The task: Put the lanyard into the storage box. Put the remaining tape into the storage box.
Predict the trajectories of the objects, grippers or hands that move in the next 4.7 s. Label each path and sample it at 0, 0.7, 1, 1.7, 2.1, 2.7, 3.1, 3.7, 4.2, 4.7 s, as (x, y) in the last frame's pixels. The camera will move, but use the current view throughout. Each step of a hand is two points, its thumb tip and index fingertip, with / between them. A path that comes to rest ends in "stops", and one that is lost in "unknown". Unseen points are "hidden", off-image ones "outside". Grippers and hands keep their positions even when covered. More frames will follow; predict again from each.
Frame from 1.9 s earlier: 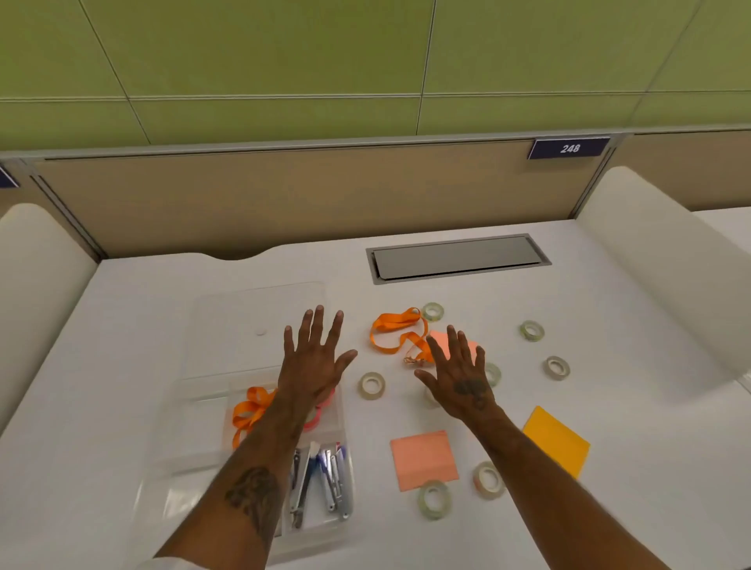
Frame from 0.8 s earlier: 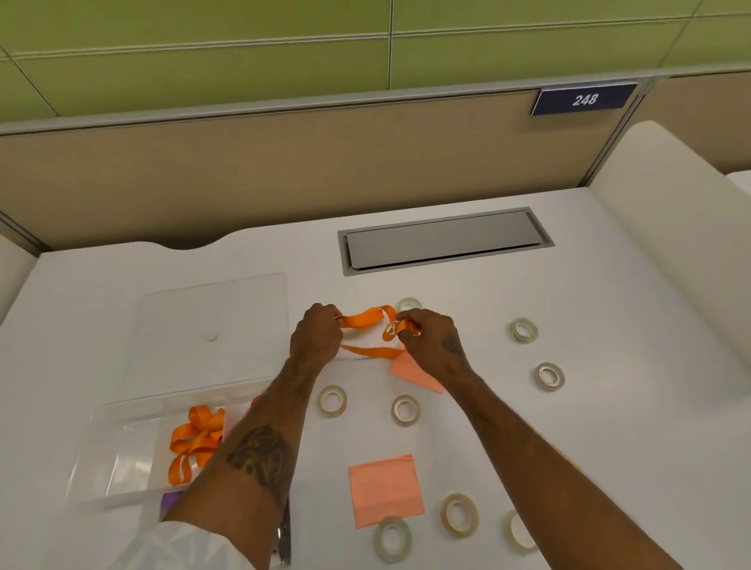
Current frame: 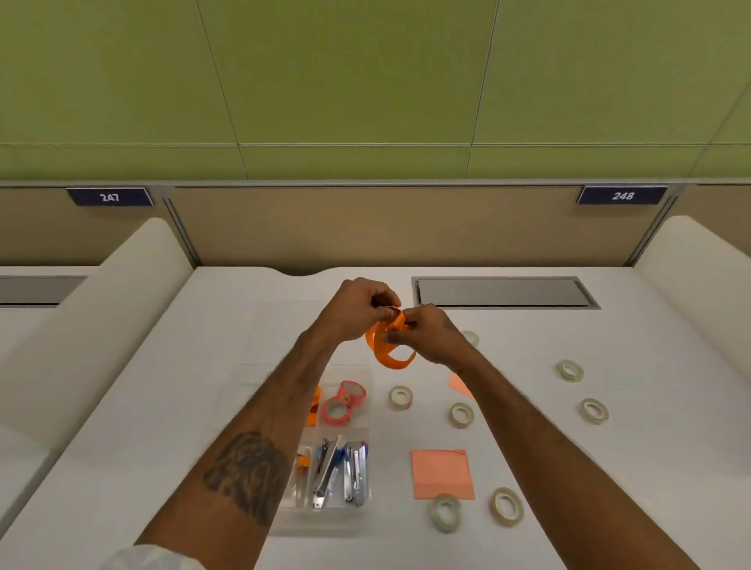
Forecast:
orange lanyard: (391, 338) (298, 363) (293, 379) (285, 393) (283, 394) (283, 396) (296, 400) stops
left hand: (393, 312)/(396, 306) (266, 333)/(271, 322) (256, 368)/(256, 345) (259, 394)/(260, 364) (261, 396)/(262, 365) (257, 394)/(263, 363) (257, 385)/(257, 353) (311, 394)/(309, 352) (433, 446)/(428, 399) (516, 522)/(511, 460)
right hand: (385, 337)/(388, 337) (303, 347)/(308, 343) (296, 364)/(305, 357) (293, 390)/(303, 368) (294, 399)/(297, 361) (283, 419)/(290, 382) (277, 392)/(300, 354) (347, 409)/(372, 370) (461, 468)/(479, 431) (539, 531)/(553, 495)

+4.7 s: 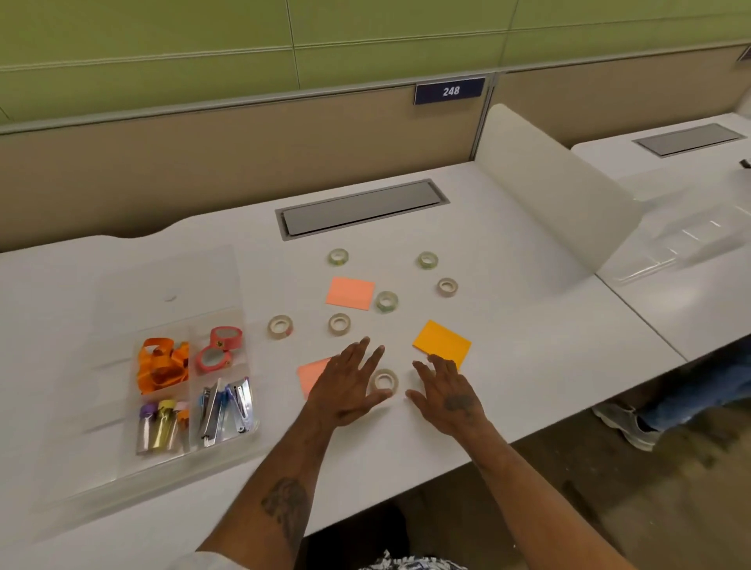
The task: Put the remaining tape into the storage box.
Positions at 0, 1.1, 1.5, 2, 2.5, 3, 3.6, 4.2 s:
beige tape roll with red mark: (384, 382) (375, 348) (304, 337) (126, 419) (96, 456) (93, 469) stops
beige tape roll: hidden (413, 331) (349, 319) (176, 381) (123, 423) (98, 445) (108, 470) (108, 470)
left hand: (389, 389)/(380, 344) (381, 354)/(381, 330) (306, 346)/(305, 319) (115, 431)/(121, 396) (78, 476)/(76, 443) (40, 466)/(19, 428) (28, 467)/(7, 417) (160, 420)/(152, 369)
right hand: (409, 390)/(419, 360) (409, 335)/(414, 314) (341, 332)/(349, 304) (161, 398)/(166, 362) (93, 443)/(103, 402) (65, 473)/(74, 421) (77, 450)/(106, 383) (212, 408)/(242, 356)

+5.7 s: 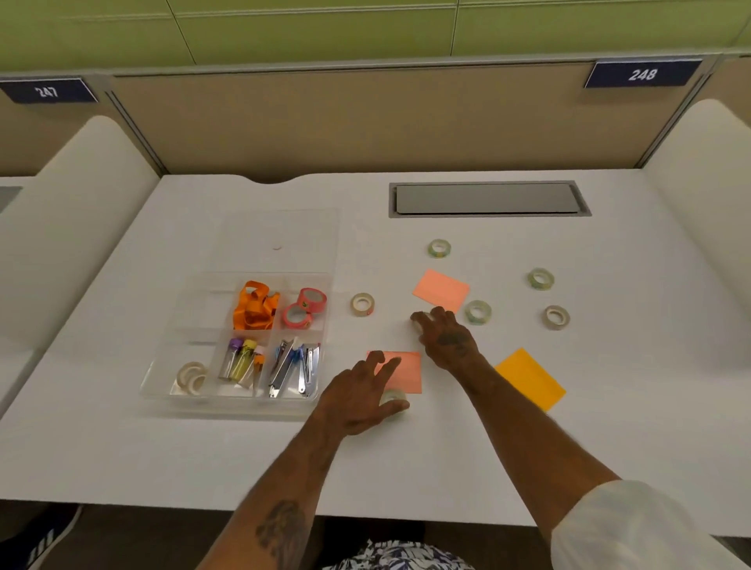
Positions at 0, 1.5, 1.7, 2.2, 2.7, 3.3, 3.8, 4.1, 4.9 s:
greenish clear tape roll: (393, 400) (227, 352) (198, 359) (183, 371) stops
small beige tape roll: (418, 323) (292, 311) (256, 326) (211, 335) (210, 350) stops
left hand: (405, 400)/(394, 357) (219, 359)/(224, 334) (188, 370)/(192, 343) (172, 368)/(171, 339) (149, 363)/(147, 316) (231, 348)/(236, 298) (371, 342)/(369, 293) (454, 337)/(448, 290) (483, 330)/(495, 297)
right hand: (425, 335)/(418, 314) (268, 325)/(282, 297) (229, 340)/(241, 312) (180, 349)/(183, 316) (188, 339)/(207, 300) (278, 341)/(319, 302) (415, 338)/(447, 311) (507, 338)/(530, 310) (554, 329)/(548, 306)

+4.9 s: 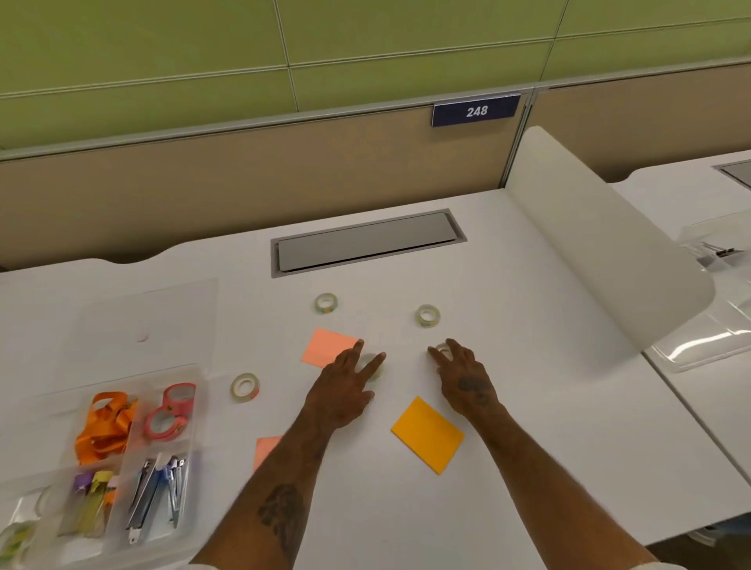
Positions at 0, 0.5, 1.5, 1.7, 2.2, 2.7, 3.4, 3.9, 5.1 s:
small greenish tape roll: (368, 363) (374, 365) (124, 439) (38, 482) outside outside outside outside hidden
small beige tape roll: (444, 350) (454, 358) (208, 397) (140, 423) (63, 470) outside outside hidden hidden
left hand: (373, 389)/(380, 350) (369, 380)/(387, 361) (120, 452)/(125, 419) (35, 490)/(42, 449) outside outside outside (60, 486)/(76, 420) (316, 347)/(304, 311)
right hand: (444, 369)/(435, 345) (452, 367)/(456, 347) (207, 408)/(209, 376) (134, 438)/(143, 403) (55, 489)/(61, 452) outside (22, 504)/(61, 429) (153, 474)/(199, 406) (379, 357)/(400, 333)

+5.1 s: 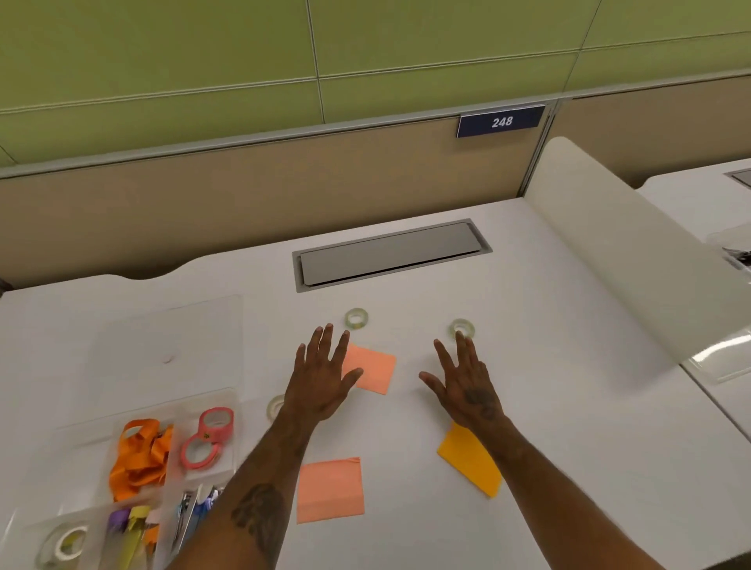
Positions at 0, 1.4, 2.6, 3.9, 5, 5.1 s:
small greenish tape roll: (357, 317) (360, 321) (147, 448) (30, 546) stops
small greenish tape roll: (462, 329) (444, 336) (251, 416) (55, 558) (75, 538) (75, 538)
left hand: (357, 367)/(342, 329) (364, 328)/(359, 309) (135, 470)/(131, 434) outside (171, 462)/(157, 412) (190, 450)/(176, 403)
right hand: (423, 376)/(439, 350) (439, 347)/(447, 324) (232, 448)/(238, 413) outside (205, 469)/(235, 412) (232, 450)/(252, 404)

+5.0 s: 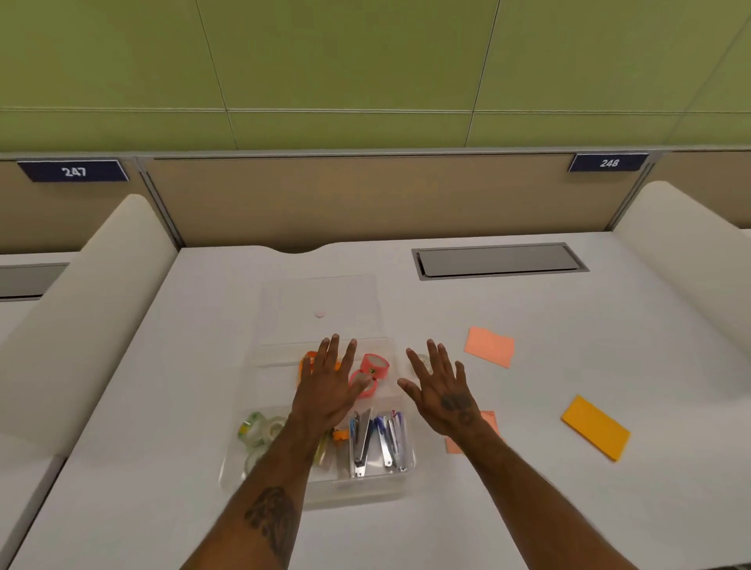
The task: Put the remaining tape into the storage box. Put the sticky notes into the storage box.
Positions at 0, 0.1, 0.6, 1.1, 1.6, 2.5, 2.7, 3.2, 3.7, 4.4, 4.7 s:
small beige tape roll with red mark: (420, 362) (420, 362) (420, 362) (425, 361) (400, 349) (279, 426) (275, 432) stops
left hand: (366, 378)/(350, 340) (378, 372)/(362, 337) (395, 371)/(372, 341) (394, 374)/(372, 342) (367, 384)/(345, 349) (278, 468)/(246, 409) (277, 468)/(244, 408) (283, 436)/(248, 377) (385, 407)/(355, 346) (498, 452)/(489, 387) (486, 451)/(476, 404)
right hand: (405, 381)/(412, 349) (418, 375)/(420, 348) (421, 379)/(418, 349) (422, 370)/(426, 344) (393, 361)/(404, 337) (270, 445)/(261, 399) (260, 444)/(255, 397) (311, 415)/(325, 362) (424, 397)/(438, 349) (582, 435)/(585, 399) (593, 437)/(597, 402)

